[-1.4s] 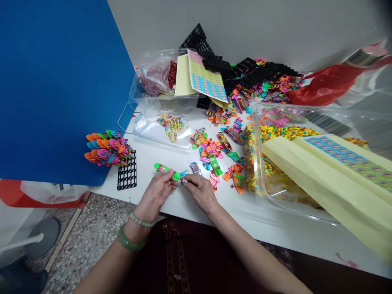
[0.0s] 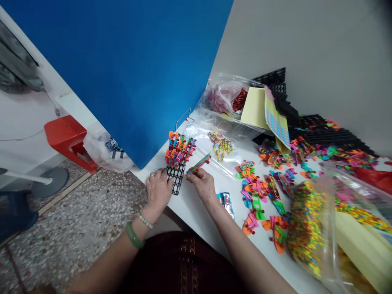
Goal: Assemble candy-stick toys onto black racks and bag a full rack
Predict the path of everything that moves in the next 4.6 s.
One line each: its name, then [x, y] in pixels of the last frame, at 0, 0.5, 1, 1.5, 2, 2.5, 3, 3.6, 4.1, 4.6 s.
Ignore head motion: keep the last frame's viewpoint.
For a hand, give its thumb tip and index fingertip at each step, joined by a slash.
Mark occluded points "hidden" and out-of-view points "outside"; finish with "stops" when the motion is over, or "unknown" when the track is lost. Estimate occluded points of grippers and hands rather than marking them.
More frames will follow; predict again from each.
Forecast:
black grid rack with toys: [176, 171] [180, 180] stops
green toy skateboard: [202, 162] [196, 170] [192, 169] [195, 173] [186, 167] hidden hidden hidden hidden hidden
blue and pink toy skateboard: [227, 204] [227, 204] [227, 204] [227, 204] [227, 204] [231, 197] [221, 199] [201, 188] [200, 186] [206, 188]
clear candy stick: hidden hidden hidden hidden hidden hidden hidden hidden [229, 200] [221, 205]
left hand: [172, 177]/[167, 170] [177, 185]/[170, 175] [176, 185]/[170, 175] [177, 186]/[170, 175] [176, 184]/[169, 174] [207, 197]/[209, 193] [218, 197]/[225, 186] [205, 197]/[201, 192] [211, 188]/[205, 189] [216, 190]/[212, 192]
right hand: [188, 175]/[188, 175] [187, 175]/[186, 179] [186, 177]/[184, 177] [186, 177]/[185, 180] [191, 180]/[187, 173] [232, 202]/[229, 193] [229, 200]/[221, 195] [225, 154]/[224, 154] [228, 201]/[222, 196] [225, 209]/[220, 208]

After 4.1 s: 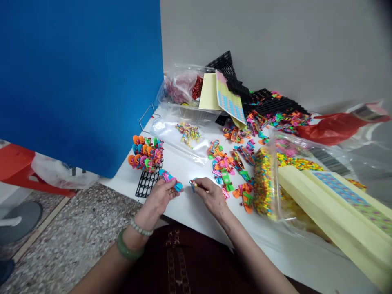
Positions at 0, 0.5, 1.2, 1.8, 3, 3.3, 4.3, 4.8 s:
blue and pink toy skateboard: [170, 180] [177, 181] [179, 181] [175, 177] [155, 164] hidden hidden hidden
clear candy stick: [197, 185] [192, 191] [192, 196] [183, 193] hidden hidden hidden hidden
left hand: [178, 179]/[175, 182] [183, 180]/[181, 183] [189, 184]/[184, 186] [166, 186]/[166, 189] [147, 178]/[142, 173] [145, 178]/[139, 173] unknown
right hand: [196, 186]/[192, 183] [195, 194]/[191, 194] [193, 196]/[190, 198] [181, 195]/[182, 197] [163, 173]/[160, 166] [206, 168]/[201, 164] unknown

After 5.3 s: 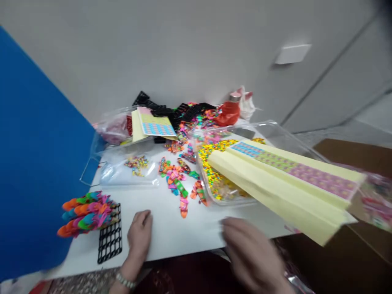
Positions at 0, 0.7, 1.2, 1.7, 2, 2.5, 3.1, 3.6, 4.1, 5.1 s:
orange toy skateboard: hidden [160, 173] [139, 208] [134, 217] [139, 217] [141, 221] [141, 224] [143, 226] [153, 229] [163, 231]
clear candy stick: hidden hidden hidden [140, 177] [157, 222] [159, 225] [161, 228] [162, 232] [167, 259] [173, 262]
left hand: [149, 216]/[150, 213] [151, 209]/[153, 209] [147, 204]/[149, 205] [141, 214]/[142, 216] [144, 214]/[144, 215] [147, 219]/[147, 220] [150, 221]/[150, 223] [151, 224]/[151, 226] [159, 232]/[160, 231] [168, 234]/[168, 232]
right hand: [210, 240]/[201, 234] [165, 173]/[165, 172] [153, 191]/[150, 193] [146, 181]/[145, 181] [162, 222]/[156, 220] [161, 225]/[158, 225] [163, 229]/[161, 232] [162, 233]/[160, 238] [157, 216]/[157, 213] [165, 219]/[164, 221]

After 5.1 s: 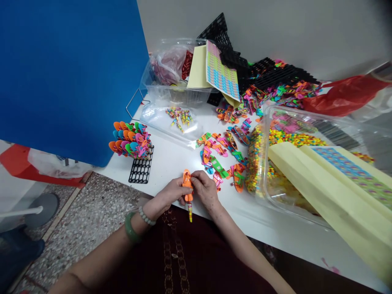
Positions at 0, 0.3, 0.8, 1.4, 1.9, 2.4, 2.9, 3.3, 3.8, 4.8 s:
orange toy skateboard: [187, 186] [188, 183] [187, 182] [189, 184] [195, 182] [197, 179] [197, 178] [199, 177] [202, 176] [204, 172]
clear candy stick: [190, 213] [189, 211] [189, 211] [189, 211] [192, 211] [193, 209] [196, 209] [199, 209] [198, 208] [196, 205]
left hand: [193, 191]/[193, 189] [191, 184]/[190, 180] [190, 186]/[191, 182] [187, 178]/[188, 172] [186, 175]/[188, 173] [186, 173]/[184, 172] [184, 173]/[182, 172] [185, 175]/[182, 174] [186, 175]/[183, 173] [190, 175]/[187, 175]
right hand: [193, 178]/[191, 179] [194, 177]/[191, 177] [194, 177]/[191, 178] [192, 179]/[190, 178] [192, 179]/[189, 175] [191, 178]/[187, 173] [192, 178]/[187, 173] [191, 178]/[187, 174] [191, 178]/[186, 173] [193, 174]/[190, 170]

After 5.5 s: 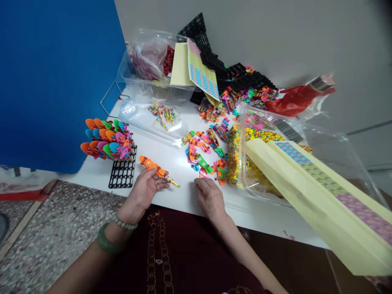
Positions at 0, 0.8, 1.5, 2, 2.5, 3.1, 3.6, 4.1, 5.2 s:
black grid rack with toys: [122, 167] [122, 167] [142, 165] [141, 167] [138, 166] [125, 163] stops
orange toy skateboard: [153, 167] [141, 156] [121, 169] [120, 173] [98, 153] stops
blue and pink toy skateboard: hidden hidden hidden hidden hidden hidden [169, 165] [169, 168] [153, 161]
green toy skateboard: [204, 164] [204, 164] [204, 164] [204, 164] [204, 164] [204, 164] [204, 164] [180, 173] [172, 168]
clear candy stick: [173, 181] [163, 175] [141, 173] hidden hidden hidden hidden hidden hidden
clear candy stick: hidden hidden hidden hidden hidden [168, 135] [179, 152] [186, 171] [177, 173]
left hand: [160, 169]/[160, 170] [123, 178]/[122, 176] [136, 183]/[135, 173] [135, 187]/[136, 176] [125, 182]/[128, 172] [121, 176]/[120, 171] [174, 166]/[169, 164] [171, 171]/[165, 168] [163, 163]/[158, 165]
right hand: [199, 185]/[192, 185] [160, 175]/[159, 175] [140, 175]/[141, 176] [137, 173]/[138, 175] [147, 161]/[143, 161] [176, 139]/[175, 139] [182, 156]/[182, 157] [185, 176]/[182, 174] [180, 176]/[178, 176]

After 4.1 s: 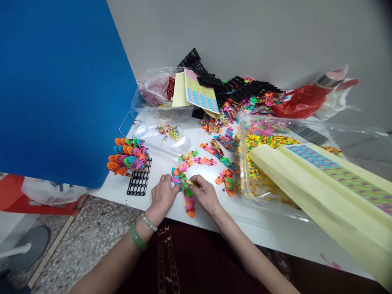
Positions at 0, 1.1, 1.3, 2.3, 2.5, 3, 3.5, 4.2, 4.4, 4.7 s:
black grid rack with toys: [138, 176] [138, 176] [138, 176] [138, 176] [138, 176] [138, 176] [152, 186] stops
blue and pink toy skateboard: [176, 180] [159, 174] [162, 175] [164, 179] [164, 180] [153, 183] [154, 180] [151, 181] [151, 181] [149, 179]
green toy skateboard: [186, 185] [179, 181] [188, 177] stops
clear candy stick: [190, 183] [183, 185] [182, 182] [180, 188] [178, 191] [166, 193] hidden hidden hidden hidden
left hand: [178, 183]/[172, 181] [168, 176]/[165, 178] [166, 174]/[165, 177] [172, 180]/[170, 181] [171, 182]/[170, 182] [138, 191]/[137, 190] [143, 200]/[142, 193] stops
right hand: [190, 188]/[187, 186] [186, 188]/[183, 188] [186, 187]/[182, 183] [182, 191]/[179, 192] [178, 193]/[178, 195] [163, 197]/[164, 197] [146, 189]/[148, 191] stops

